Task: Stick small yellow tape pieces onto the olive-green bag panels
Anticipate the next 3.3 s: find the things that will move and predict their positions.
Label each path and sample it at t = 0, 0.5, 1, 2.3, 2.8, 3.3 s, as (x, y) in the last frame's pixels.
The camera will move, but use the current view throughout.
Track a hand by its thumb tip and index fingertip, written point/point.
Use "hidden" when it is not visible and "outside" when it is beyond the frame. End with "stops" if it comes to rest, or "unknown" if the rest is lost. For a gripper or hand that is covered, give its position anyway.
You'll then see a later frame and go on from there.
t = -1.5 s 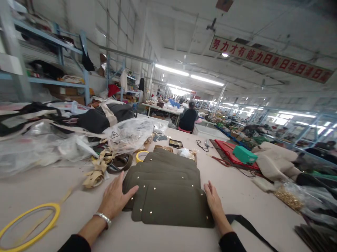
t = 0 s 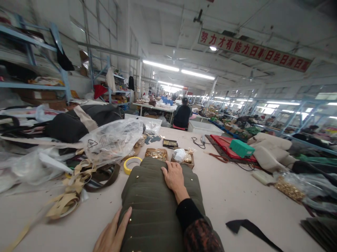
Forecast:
fanned stack of olive-green bag panels: (158, 206) (156, 225) (152, 240) outside stops
right hand: (162, 167)/(166, 162) (158, 183)/(164, 173) (154, 178)/(159, 170) unknown

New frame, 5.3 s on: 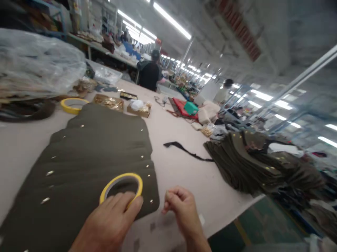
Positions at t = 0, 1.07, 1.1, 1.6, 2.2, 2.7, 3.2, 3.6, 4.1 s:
thin yellow tape roll: hidden (115, 199) (115, 199) (113, 202) (109, 209) (113, 209) (120, 195) stops
right hand: (162, 195)/(162, 203) (158, 201)/(154, 202) (157, 203)/(153, 205) unknown

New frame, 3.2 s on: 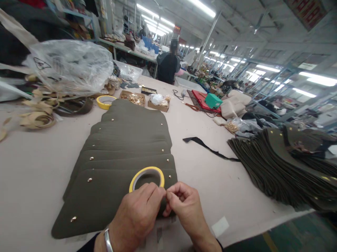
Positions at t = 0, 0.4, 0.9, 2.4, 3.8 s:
thin yellow tape roll: (147, 182) (146, 182) (146, 182) (139, 178) (145, 182)
small yellow tape piece: hidden (169, 177) (169, 177) hidden (172, 205)
left hand: (162, 199)/(163, 205) (155, 200)/(158, 202) (156, 201)/(159, 202) (150, 196)/(159, 191) (153, 201)/(158, 201)
right hand: (165, 191)/(167, 197) (170, 176)/(169, 180) (169, 175)/(170, 179) (174, 193)/(170, 198) (173, 184)/(174, 190)

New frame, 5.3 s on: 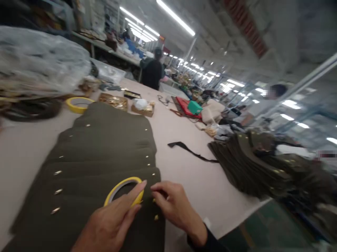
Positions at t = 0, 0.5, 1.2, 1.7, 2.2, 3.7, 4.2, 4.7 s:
thin yellow tape roll: (124, 194) (118, 200) (124, 188) (124, 189) (123, 189) (112, 191) (110, 185) (110, 183)
small yellow tape piece: hidden hidden (150, 177) hidden hidden hidden (143, 194) (143, 194)
left hand: (134, 213)/(139, 189) (130, 218)/(139, 206) (135, 203)/(139, 205) (135, 206)/(138, 207) (132, 207)/(137, 209) (128, 204)/(131, 212) (121, 200)/(128, 198) (121, 198)/(128, 196)
right hand: (151, 199)/(145, 197) (143, 212)/(135, 217) (152, 177)/(152, 180) (153, 176)/(151, 173) (152, 177)/(149, 182) (139, 196)/(137, 200) (144, 173)/(143, 177) (149, 172)/(146, 172)

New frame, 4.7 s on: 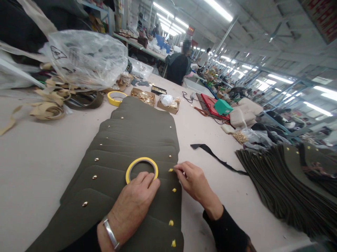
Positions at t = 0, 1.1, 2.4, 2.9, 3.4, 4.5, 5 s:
thin yellow tape roll: (142, 173) (143, 183) (144, 180) (144, 180) (145, 181) (149, 185) (148, 184)
small yellow tape piece: hidden hidden (173, 188) (169, 194) (169, 195) (175, 239) (175, 239)
left hand: (151, 189)/(156, 189) (155, 199)/(162, 180) (159, 194)/(163, 192) (157, 194)/(161, 196) (155, 196)/(160, 199) (157, 200)/(168, 180) (161, 201)/(164, 208)
right hand: (177, 170)/(174, 170) (164, 196)/(157, 197) (175, 187)/(174, 189) (173, 193)/(169, 198) (174, 199)/(170, 203) (168, 201)/(160, 201) (169, 195)/(168, 199)

